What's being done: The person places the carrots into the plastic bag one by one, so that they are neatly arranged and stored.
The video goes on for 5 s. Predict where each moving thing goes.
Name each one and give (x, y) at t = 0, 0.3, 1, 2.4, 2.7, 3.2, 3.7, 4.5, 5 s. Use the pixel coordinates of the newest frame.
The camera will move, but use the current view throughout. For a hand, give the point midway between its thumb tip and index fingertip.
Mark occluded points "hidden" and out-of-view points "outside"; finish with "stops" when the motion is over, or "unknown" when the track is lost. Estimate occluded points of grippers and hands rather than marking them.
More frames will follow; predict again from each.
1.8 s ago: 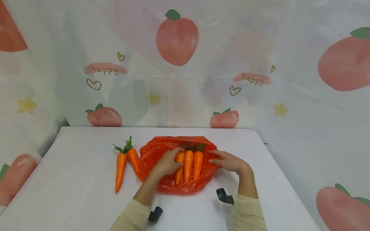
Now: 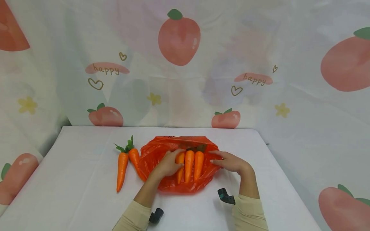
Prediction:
left hand: (192, 157) (191, 158) (188, 156) (148, 147) (141, 147) (131, 149) (127, 151) (134, 157) (134, 160)

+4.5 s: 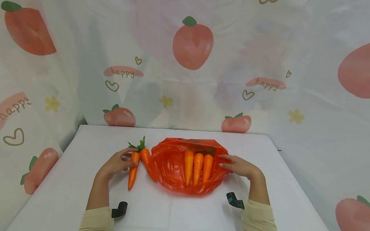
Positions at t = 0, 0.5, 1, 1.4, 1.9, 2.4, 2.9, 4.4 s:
orange carrot: (134, 169) (133, 169) (132, 162) (136, 160) (138, 166) (148, 177) (164, 189) (179, 178)
left hand: (145, 157) (145, 159) (144, 150) (146, 148) (149, 153) (161, 162) (178, 172) (191, 167)

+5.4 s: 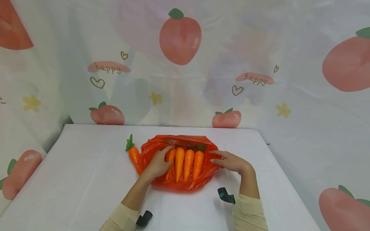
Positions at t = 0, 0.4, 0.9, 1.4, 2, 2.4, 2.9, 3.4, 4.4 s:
left hand: (180, 154) (181, 156) (183, 159) (182, 158) (181, 160) (180, 160) (170, 160) (152, 153) (139, 151)

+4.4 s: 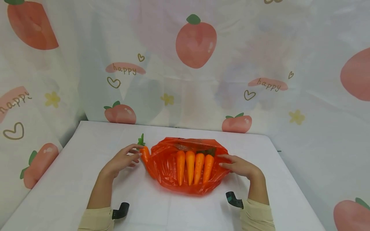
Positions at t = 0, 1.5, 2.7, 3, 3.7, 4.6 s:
orange carrot: (148, 161) (143, 159) (139, 160) (142, 170) (156, 193) (173, 195)
left hand: (150, 151) (149, 151) (147, 148) (152, 158) (167, 178) (186, 181)

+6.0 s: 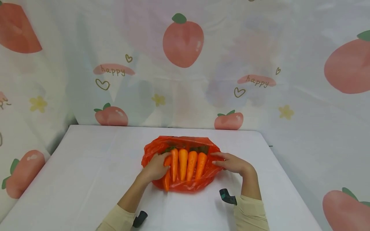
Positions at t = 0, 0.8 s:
orange carrot: (167, 172) (165, 162)
left hand: (178, 160) (175, 152)

